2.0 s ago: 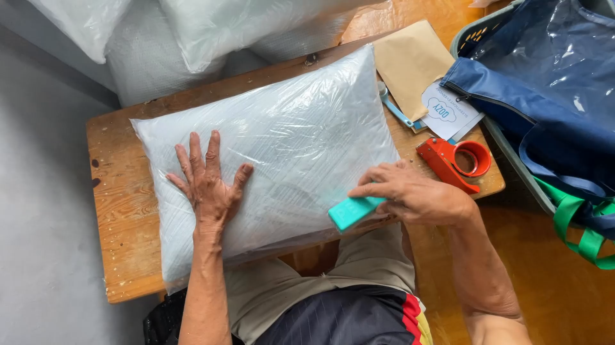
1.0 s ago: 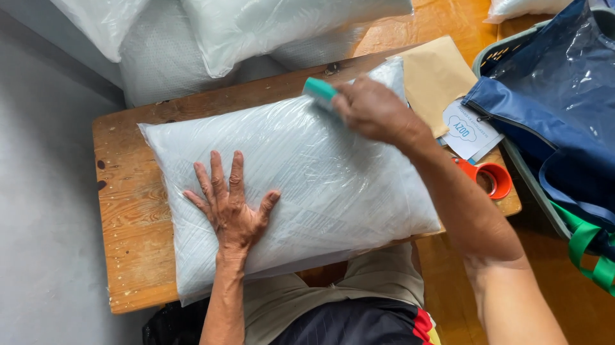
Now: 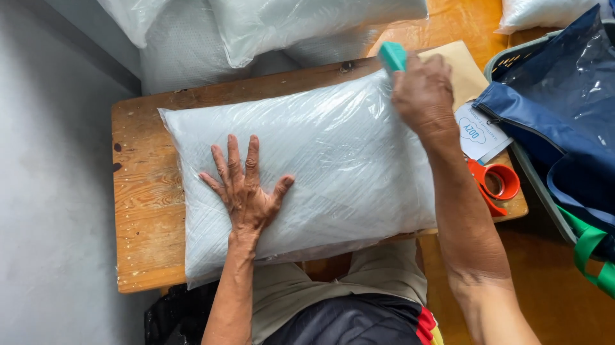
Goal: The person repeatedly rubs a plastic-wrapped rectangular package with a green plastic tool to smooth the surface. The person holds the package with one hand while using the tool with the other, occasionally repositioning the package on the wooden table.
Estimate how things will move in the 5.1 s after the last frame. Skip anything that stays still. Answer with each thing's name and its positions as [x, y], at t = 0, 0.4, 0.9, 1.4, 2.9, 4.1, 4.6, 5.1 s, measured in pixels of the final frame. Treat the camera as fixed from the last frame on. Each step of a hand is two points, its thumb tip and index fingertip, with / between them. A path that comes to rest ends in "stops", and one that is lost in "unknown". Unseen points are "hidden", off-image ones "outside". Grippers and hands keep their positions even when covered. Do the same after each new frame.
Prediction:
teal plastic brush: [394, 61] [258, 157] [366, 69] [370, 40] [429, 126] [422, 104] [461, 246] [398, 151]
plastic-wrapped white pillow: [303, 172] [310, 171] [304, 185] [302, 183] [305, 185] [320, 175] [318, 168] [313, 173]
left hand: [294, 176]/[255, 137] [255, 225]/[197, 159] [281, 207]/[221, 163] [299, 202]/[243, 154] [269, 177]/[246, 139] [282, 169]/[246, 135] [287, 165]/[245, 133] [285, 170]/[240, 136]
right hand: [399, 73]/[411, 57] [269, 176]/[265, 153] [377, 78]/[379, 76] [377, 52]/[383, 48] [427, 141]/[441, 123] [423, 127]/[415, 98] [464, 264]/[457, 234] [393, 172]/[405, 149]

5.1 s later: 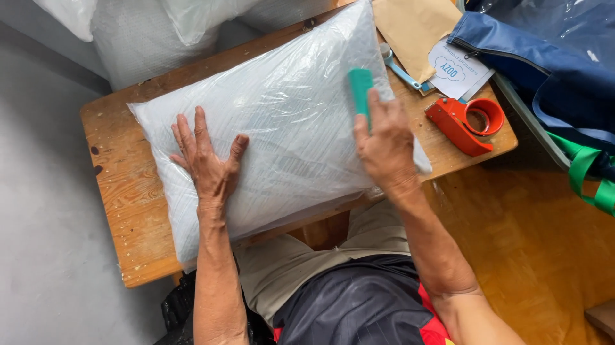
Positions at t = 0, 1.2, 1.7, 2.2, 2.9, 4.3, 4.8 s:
teal plastic brush: [362, 94] [259, 175] [419, 138] [280, 186] [251, 212] [386, 163] [352, 191]
left hand: [248, 134]/[198, 107] [221, 129]/[197, 106] [238, 129]/[199, 107] [237, 127]/[199, 108] [237, 124]/[200, 105] stops
right hand: [360, 117]/[369, 91] [270, 199]/[262, 177] [425, 145]/[429, 130] [294, 210]/[284, 184] [267, 227]/[251, 210] [375, 181]/[398, 158] [354, 208]/[363, 182]

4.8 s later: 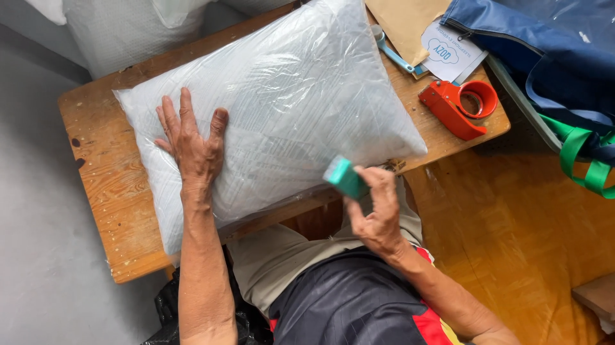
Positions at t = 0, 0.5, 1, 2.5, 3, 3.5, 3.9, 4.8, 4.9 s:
teal plastic brush: [346, 178] [391, 112] [266, 192] [253, 113] [240, 58] [171, 79] [171, 88] [230, 142] [244, 129]
plastic-wrapped white pillow: [274, 125] [259, 118] [268, 125] [256, 123] [241, 124] [241, 126] [239, 134] [263, 129] [263, 131]
left hand: [224, 108]/[185, 89] [224, 109]/[184, 90] [222, 110]/[184, 89] [220, 148]/[180, 113] [244, 165]/[182, 133] [244, 174]/[182, 146] [233, 162]/[162, 133] [261, 137]/[192, 125] [268, 125]/[204, 107]
right hand: [349, 195]/[357, 168] [387, 140]/[408, 101] [284, 209]/[273, 171] [271, 139]/[259, 105] [271, 86]/[244, 52] [173, 114]/[182, 103] [196, 109]/[167, 70] [307, 89]/[308, 53] [305, 92]/[307, 60]

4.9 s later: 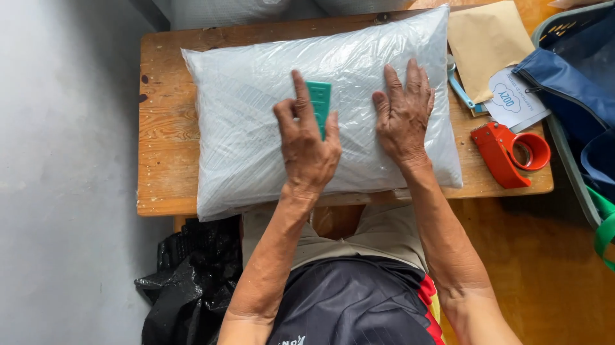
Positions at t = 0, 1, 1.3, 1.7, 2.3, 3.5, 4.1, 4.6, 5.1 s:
teal plastic brush: [316, 107] [196, 119] [265, 90] [240, 110] [330, 128] [363, 151] [162, 185] [326, 158] [187, 184]
left hand: [335, 112]/[294, 76] [198, 121]/[185, 115] [276, 89]/[247, 63] [248, 120]/[225, 91] [340, 136]/[324, 105] [369, 162]/[369, 139] [164, 179]/[135, 179] [331, 170]/[326, 148] [203, 181]/[157, 180]
right hand: [377, 92]/[388, 65] [400, 90]/[422, 65] [395, 94]/[422, 66] [394, 92]/[420, 69] [397, 97]/[422, 73] stops

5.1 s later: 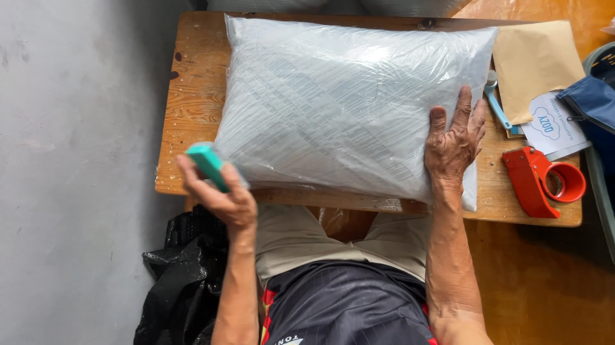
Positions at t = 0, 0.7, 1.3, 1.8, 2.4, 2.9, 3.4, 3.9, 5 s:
teal plastic brush: [209, 167] [173, 176] [382, 168] [206, 152] [367, 83] [212, 63] [342, 38] [223, 32] outside
left hand: [226, 166]/[182, 159] [188, 171]/[154, 167] [387, 173]/[393, 158] [210, 153]/[192, 137] [371, 100]/[370, 60] [219, 69]/[199, 52] [348, 55]/[339, 19] [231, 34]/[207, 18] outside
right hand: [438, 104]/[467, 84] [435, 110]/[466, 86] [437, 111]/[468, 86] [433, 114]/[465, 86] [448, 108]/[468, 85] [445, 110]/[466, 86] [443, 114]/[467, 88] stops

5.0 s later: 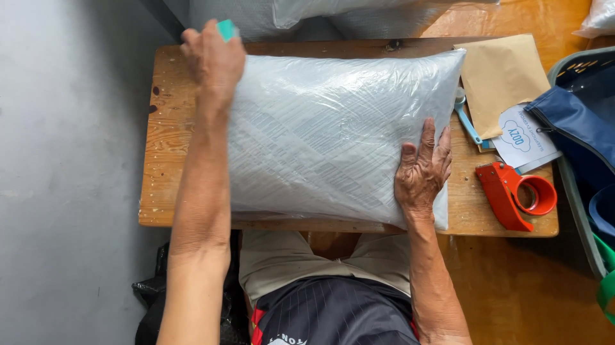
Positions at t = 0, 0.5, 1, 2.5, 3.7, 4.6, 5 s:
teal plastic brush: [226, 32] [322, 52] hidden [209, 101] [190, 208] [167, 217] [252, 229]
plastic-wrapped white pillow: [332, 139] [328, 139] [327, 139] [322, 140] [319, 144] [316, 142] [302, 152]
left hand: [234, 36]/[218, 27] [320, 57]/[314, 48] [388, 61]/[389, 58] [210, 103]/[204, 95] [195, 212]/[172, 197] [186, 220]/[154, 220] [256, 236]/[226, 225]
right hand: [407, 146]/[430, 119] [411, 147]/[432, 120] [410, 147]/[432, 119] [407, 142]/[427, 118] [405, 153]/[429, 125] [408, 149]/[430, 124] [360, 194]/[395, 146]

